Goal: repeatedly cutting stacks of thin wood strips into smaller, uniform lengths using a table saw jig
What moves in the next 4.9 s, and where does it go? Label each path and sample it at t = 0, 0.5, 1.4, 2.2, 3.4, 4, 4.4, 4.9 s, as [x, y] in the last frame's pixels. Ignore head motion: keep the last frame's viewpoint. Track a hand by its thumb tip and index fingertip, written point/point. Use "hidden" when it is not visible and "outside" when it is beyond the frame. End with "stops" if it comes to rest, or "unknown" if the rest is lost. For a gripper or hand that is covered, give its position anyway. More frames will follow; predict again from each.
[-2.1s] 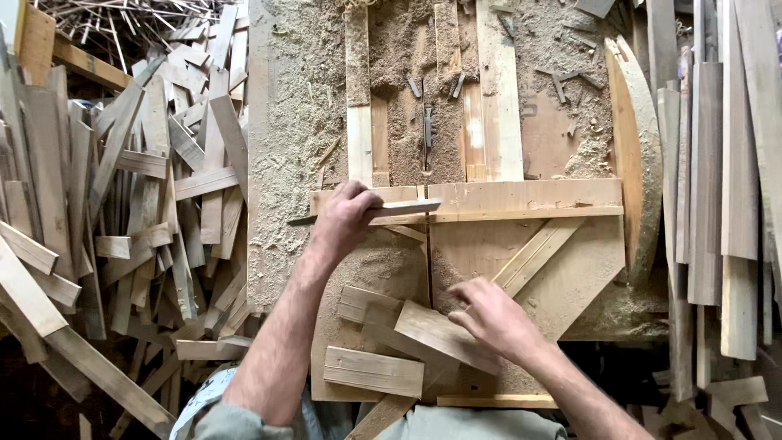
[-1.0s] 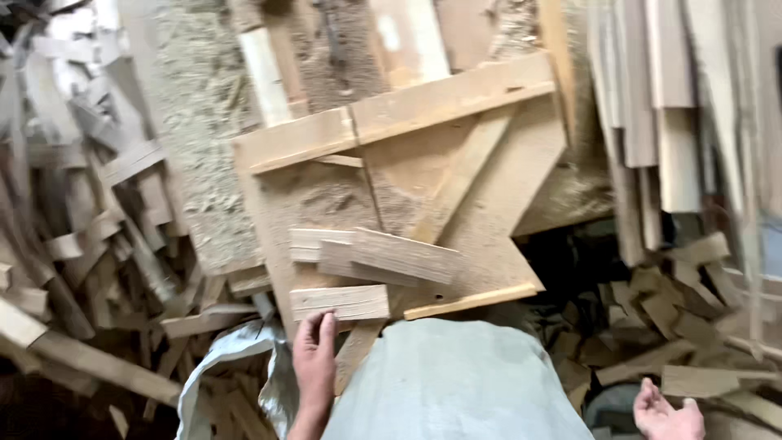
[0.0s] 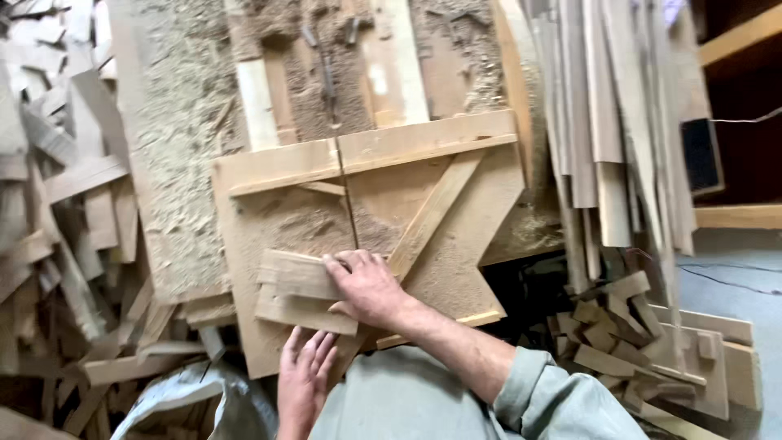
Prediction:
wooden crosscut sled jig: [367, 238] [367, 238] [367, 238] [367, 238] [370, 221] [363, 168] [361, 149] [369, 221]
short wood strip stack: [287, 271] [249, 230] stops
grooved stack of thin wood strips: [602, 86] [602, 86] [579, 112] [219, 232] [209, 169] [201, 108] [199, 86] [207, 165]
left hand: [317, 343]/[305, 325] [319, 336]/[319, 320] [364, 308]/[364, 290] [196, 226]/[202, 212] [307, 201]/[311, 152] [297, 149]/[302, 106] [294, 122]/[299, 80] [304, 196]/[308, 153]
right hand: [340, 307]/[333, 252] [647, 167]/[665, 161] [538, 228]/[578, 196] [390, 226]/[392, 203] [365, 179]/[358, 158] [394, 119]/[393, 106] [390, 95]/[391, 84] [368, 144]/[349, 135]

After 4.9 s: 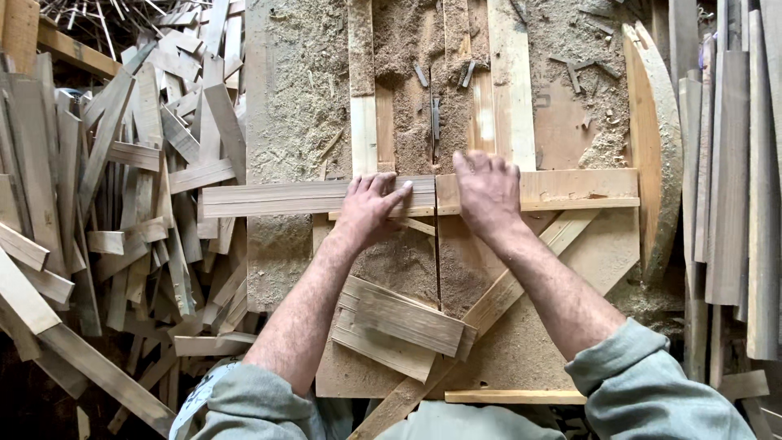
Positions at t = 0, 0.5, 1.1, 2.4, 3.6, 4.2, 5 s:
wooden crosscut sled jig: [464, 279] [466, 278] [467, 277] [467, 277] [464, 246] [465, 284] [466, 276]
grooved stack of thin wood strips: [319, 197] [318, 195] [320, 198] [422, 189] [416, 163] [445, 196] [462, 185]
short grooved wood strip stack: hidden hidden hidden hidden hidden [454, 338] [442, 304]
left hand: [396, 232]/[408, 191] [401, 227]/[410, 188] [397, 205]/[399, 178] [460, 218]/[455, 183] [382, 191]/[390, 152] [467, 215]/[469, 191] [399, 225]/[400, 190]
right hand: [471, 191]/[453, 179] [464, 203]/[462, 189] [586, 275]/[583, 257] [491, 212]/[489, 165] [487, 164]/[493, 139] [490, 315]/[492, 302] [485, 208]/[476, 172]

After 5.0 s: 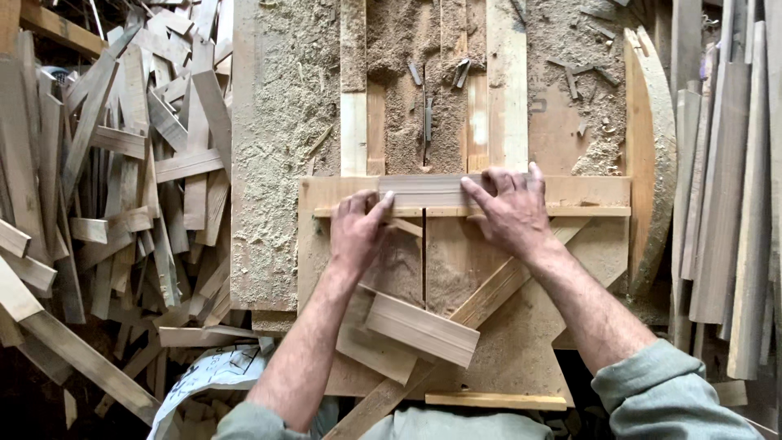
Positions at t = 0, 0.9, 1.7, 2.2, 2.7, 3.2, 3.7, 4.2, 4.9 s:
wooden crosscut sled jig: [452, 284] [452, 264] [453, 297] stops
grooved stack of thin wood strips: [452, 191] [452, 170] [399, 344] [432, 348] [426, 344] stops
small square wood offcut: hidden [402, 170] [458, 357] [645, 288] hidden hidden hidden hidden hidden
gray-brown stack of thin wood strips: [721, 193] [721, 193] [721, 193] [721, 193] [721, 193] [717, 194] [659, 171] [316, 252] [322, 195]
left hand: [386, 228]/[388, 194] [390, 199]/[388, 177] [439, 345]/[440, 333] [462, 359]/[463, 354] [478, 364]/[480, 357] [478, 380]/[479, 371] [489, 358]/[490, 344] [280, 257]/[292, 253] [318, 206]/[308, 214]
right hand: [474, 215]/[466, 178] [469, 175]/[475, 148] [467, 347]/[469, 316] [685, 295]/[679, 263] outside [731, 320]/[718, 324] [599, 361]/[603, 342] [450, 319]/[441, 294] [424, 207]/[433, 204]

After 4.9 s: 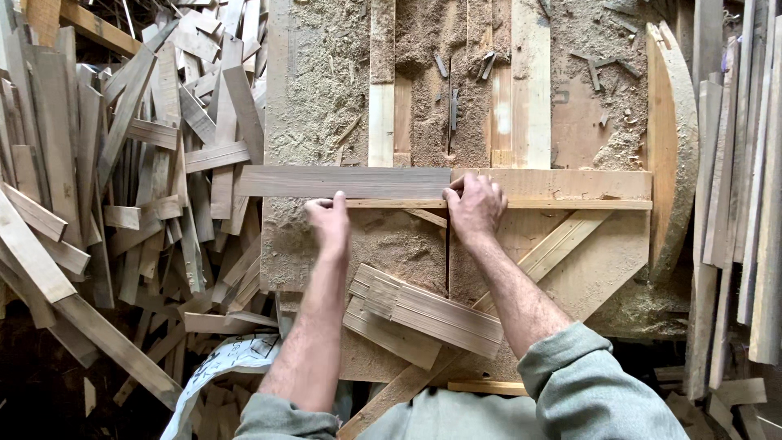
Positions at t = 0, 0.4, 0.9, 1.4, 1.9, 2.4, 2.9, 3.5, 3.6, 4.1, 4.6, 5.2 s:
wooden crosscut sled jig: [474, 271] [474, 271] [479, 231] [481, 192] [478, 262] [473, 264] [473, 264] [480, 220] [480, 204] [480, 234] [476, 267] [476, 267]
gray-brown stack of thin wood strips: [346, 183] [347, 186] [347, 152] [348, 110] [346, 175] [420, 175] [434, 176] [444, 139] [447, 126] [433, 143] [426, 177] [489, 175]
left hand: [344, 191]/[335, 198] [413, 222]/[424, 182] [414, 187]/[426, 142] [413, 144]/[425, 106] [415, 208]/[422, 170] [503, 198]/[507, 168] [497, 194]/[503, 171] [398, 162]/[404, 126] [400, 150]/[406, 115] [395, 170]/[404, 137] [427, 200]/[429, 177] [485, 197]/[490, 177]
right hand: [446, 193]/[454, 191] [460, 199]/[466, 193] [511, 176]/[517, 165] [510, 132]/[515, 125] [492, 187]/[476, 173] [599, 233]/[595, 212] [510, 197]/[511, 145] [505, 154]/[505, 117] [507, 142]/[504, 105] [504, 150]/[508, 124] [481, 291]/[481, 280] [503, 216]/[511, 173]

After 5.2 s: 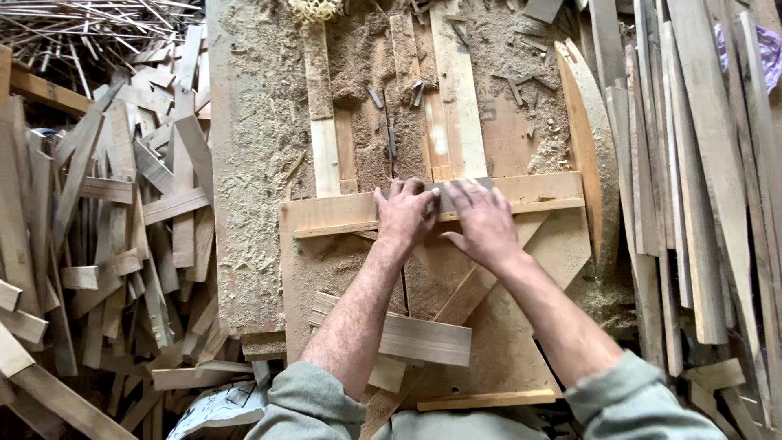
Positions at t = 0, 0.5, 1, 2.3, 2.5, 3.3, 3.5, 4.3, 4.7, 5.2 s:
wooden crosscut sled jig: [430, 287] [432, 270] [428, 212] [430, 284] stops
short pale wood strip stack: [385, 373] [385, 373] [385, 373] [385, 373] [353, 355] [310, 332] [322, 340] [348, 326] outside outside
short wood strip stack: [331, 284] [331, 284] [331, 284] [331, 284] [343, 286] [378, 226] [329, 259] [354, 282] [274, 410] outside
short brown wood strip stack: [345, 277] [345, 277] [345, 277] [345, 277] [349, 306] [372, 262] [328, 288] [353, 311] outside outside
grooved stack of thin wood strips: hidden hidden hidden [368, 319] [363, 317] [379, 288] [338, 311] [358, 332] outside outside
gray-brown stack of thin wood strips: [437, 196] [432, 181] [428, 124] [397, 319] [384, 331] [395, 329] [362, 357] [363, 352] outside outside
short gray-brown wood strip stack: [418, 339] [418, 339] [418, 339] [384, 319] [376, 323] [391, 305] [357, 334] [368, 329] outside outside
left hand: [432, 217]/[434, 198] [352, 222]/[346, 201] [345, 167]/[337, 159] [341, 362]/[338, 367] [346, 339]/[347, 342] [290, 343]/[299, 337] [301, 337]/[332, 313] [397, 356]/[317, 319] outside outside
right hand: [449, 234]/[449, 192] [439, 199]/[423, 170] [429, 144]/[417, 117] [385, 335]/[389, 300] [364, 335]/[380, 304] [366, 334]/[386, 279] [339, 347]/[351, 298] [371, 371]/[349, 319] outside/[318, 432] outside

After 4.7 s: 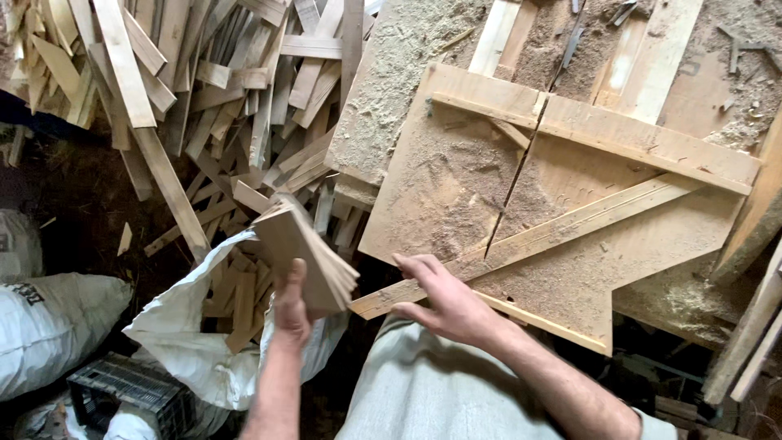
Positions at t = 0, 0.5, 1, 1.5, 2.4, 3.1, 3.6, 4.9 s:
wooden crosscut sled jig: [532, 202] [532, 202] [532, 202] [532, 202] [532, 202] [532, 202] [532, 202] [553, 147]
short pale wood strip stack: [308, 259] [234, 311] hidden hidden hidden hidden hidden hidden
short wood strip stack: [320, 257] [231, 312] hidden hidden hidden hidden hidden hidden
short brown wood strip stack: [314, 259] [236, 311] hidden hidden hidden hidden hidden hidden
grooved stack of thin wood strips: [307, 262] [227, 312] hidden hidden hidden hidden hidden hidden
gray-brown stack of thin wood strips: [297, 263] [226, 309] hidden hidden hidden hidden hidden hidden
short gray-brown wood strip stack: [302, 263] [230, 311] hidden hidden hidden hidden hidden hidden
long stack of thin wood strips: hidden hidden hidden outside outside [448, 81] [447, 69] [471, 22]
left hand: [312, 249]/[298, 245] [211, 305]/[224, 320] [368, 266]/[381, 267] [500, 268]/[512, 265] [544, 208]/[557, 205] [433, 89]/[426, 100] [471, 96]/[459, 95] [499, 80]/[539, 38]
right hand: [398, 309]/[395, 253] [402, 334]/[406, 306] [555, 324]/[565, 303] outside [684, 219]/[662, 224] [545, 124]/[558, 114] [515, 130]/[539, 111] [621, 103]/[633, 95]

